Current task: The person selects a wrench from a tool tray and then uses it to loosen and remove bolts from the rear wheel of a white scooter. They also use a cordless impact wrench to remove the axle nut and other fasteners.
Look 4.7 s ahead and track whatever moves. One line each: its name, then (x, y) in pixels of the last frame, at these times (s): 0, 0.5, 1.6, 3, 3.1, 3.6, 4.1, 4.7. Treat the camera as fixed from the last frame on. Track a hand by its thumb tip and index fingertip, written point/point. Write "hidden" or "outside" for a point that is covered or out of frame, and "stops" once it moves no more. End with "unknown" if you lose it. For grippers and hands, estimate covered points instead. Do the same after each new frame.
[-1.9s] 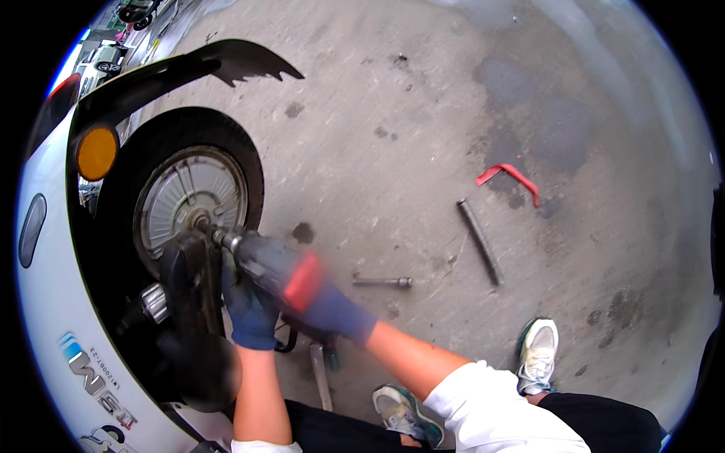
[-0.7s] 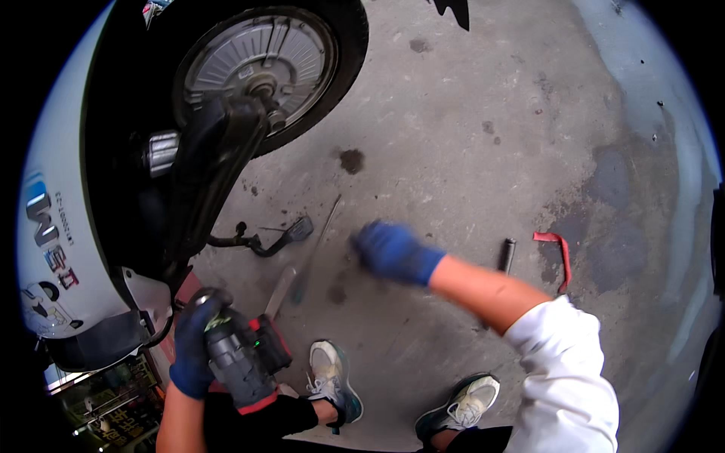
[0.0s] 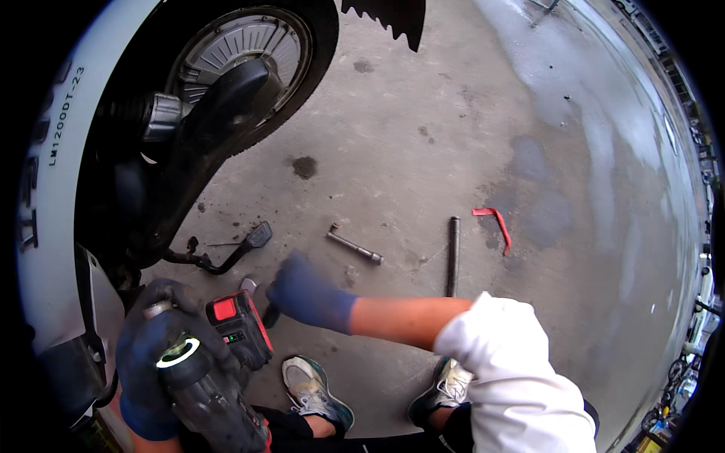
red and black cordless impact wrench: (210, 379) (249, 387) hidden outside outside (267, 25) (242, 81) (172, 37)
long screwdriver with green and black handle: (275, 306) (410, 263) hidden outside outside (205, 66) (192, 85) (126, 57)
steel socket extension bar: (355, 247) hidden hidden hidden hidden (194, 71) (187, 93) (201, 62)
dark metal pipe: (453, 258) (453, 258) hidden outside outside (206, 89) (213, 93) (183, 99)
left hand: (160, 310)/(183, 304) (203, 276)/(224, 277) (103, 401)/(113, 423) outside outside (231, 26)/(238, 30) (200, 82)/(206, 98) (147, 68)/(146, 75)
right hand: (282, 293)/(285, 289) (416, 274)/(426, 271) (625, 337)/(619, 342) outside outside (203, 58)/(196, 64) (193, 72)/(190, 76) (96, 56)/(95, 71)

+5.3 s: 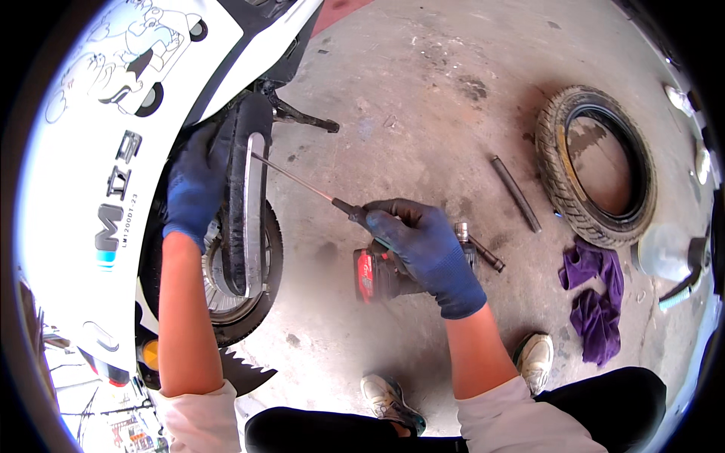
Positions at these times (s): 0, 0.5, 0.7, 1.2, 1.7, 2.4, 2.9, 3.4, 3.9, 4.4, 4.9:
long screwdriver with green and black handle: (346, 208) (338, 207) (335, 204) (341, 176) (346, 156) (344, 155) (217, 175) (342, 231) (322, 246) (329, 234) (332, 227)
left hand: (221, 148)/(212, 127) (221, 149)/(210, 130) (223, 149)/(212, 130) (358, 194)/(372, 204) (396, 133)/(423, 158) (393, 137)/(416, 160) (138, 255)/(130, 213) (331, 231)/(353, 233) (324, 237)/(331, 250) (317, 225)/(322, 224) (320, 220)/(324, 216)
right hand: (374, 222)/(365, 218) (371, 217)/(360, 220) (368, 217)/(359, 220) (405, 141)/(397, 132) (568, 94)/(559, 69) (477, 103)/(455, 96) (106, 265)/(104, 231) (344, 207)/(341, 179) (341, 268)/(335, 255) (344, 249)/(332, 242) (346, 240)/(335, 242)

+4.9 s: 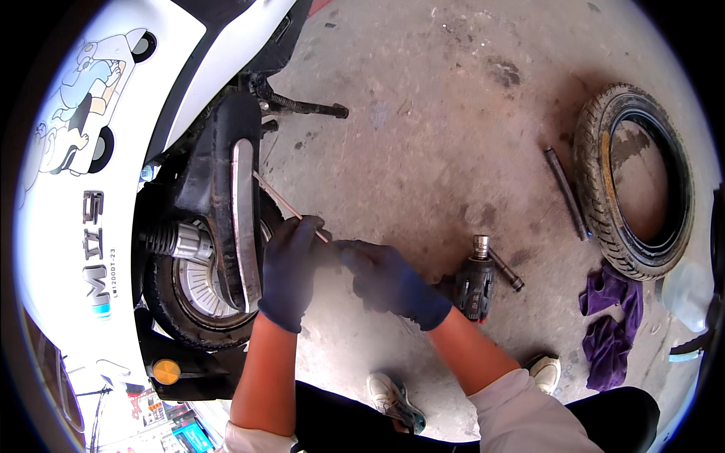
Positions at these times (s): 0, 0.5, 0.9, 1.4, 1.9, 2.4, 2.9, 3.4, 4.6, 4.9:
long screwdriver with green and black handle: (331, 241) (327, 243) (339, 212) (310, 239) (312, 242) (334, 209) (338, 237) (349, 235) (351, 232) (353, 228)
left hand: (317, 236)/(322, 229) (276, 232)/(278, 222) (231, 144)/(257, 125) (229, 141)/(250, 131) (231, 136)/(242, 128) (231, 131)/(246, 125) (354, 225)/(363, 234) (348, 209)/(368, 231) (342, 198)/(360, 224) (346, 200)/(362, 225)
right hand: (346, 258)/(336, 254) (343, 251)/(334, 244) (350, 222)/(340, 221) (319, 272)/(315, 226) (327, 271)/(319, 234) (348, 223)/(335, 201) (379, 229)/(379, 220) (469, 223)/(465, 227) (490, 221)/(484, 229) (465, 219)/(466, 228)

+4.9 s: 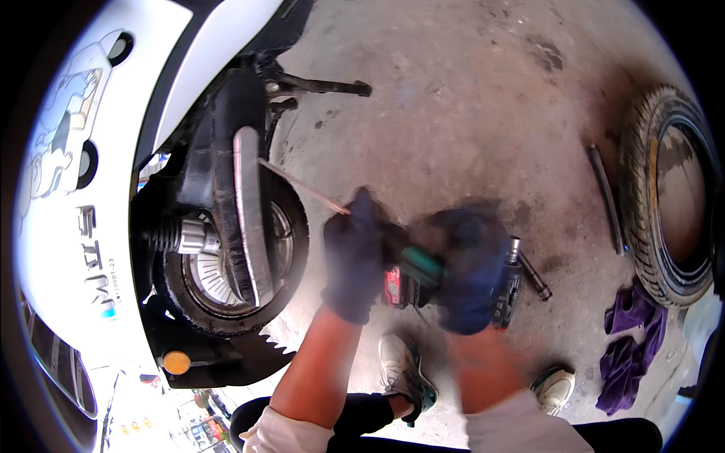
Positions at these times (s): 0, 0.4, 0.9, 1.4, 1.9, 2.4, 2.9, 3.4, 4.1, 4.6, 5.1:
long screwdriver with green and black handle: (368, 224) (359, 225) (368, 167) (374, 163) (335, 235) (369, 158) (422, 112) (338, 171) (358, 143) (222, 157) (106, 129)
left hand: (361, 193)/(379, 220) (360, 196)/(377, 222) (230, 149)/(256, 117) (234, 127)/(255, 109) (200, 150)/(190, 128) (199, 153)/(193, 131) (265, 160)/(250, 144) (312, 162)/(378, 149) (293, 131)/(354, 124) (228, 153)/(282, 116) (264, 176)/(269, 156)
right hand: (495, 220)/(495, 231) (396, 253)/(393, 235) (383, 176)/(391, 169) (390, 174)/(399, 166) (353, 259)/(344, 229) (380, 167)/(365, 152) (445, 147)/(427, 111) (386, 202)/(357, 167) (528, 96)/(504, 100) unknown

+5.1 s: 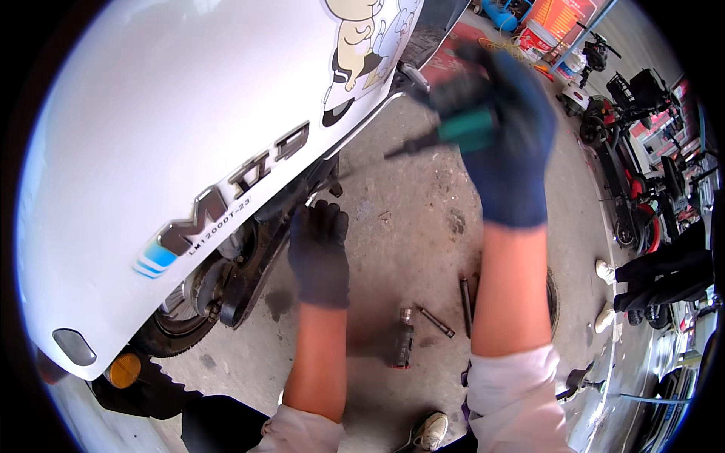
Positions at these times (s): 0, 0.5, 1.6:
long screwdriver with green and black handle: (413, 146) (426, 305) (381, 109)
left hand: (292, 217)/(304, 205) (298, 213)/(307, 203) (313, 211)/(319, 200)
right hand: (500, 73)/(471, 59) (474, 309)/(445, 304) (443, 37)/(426, 40)

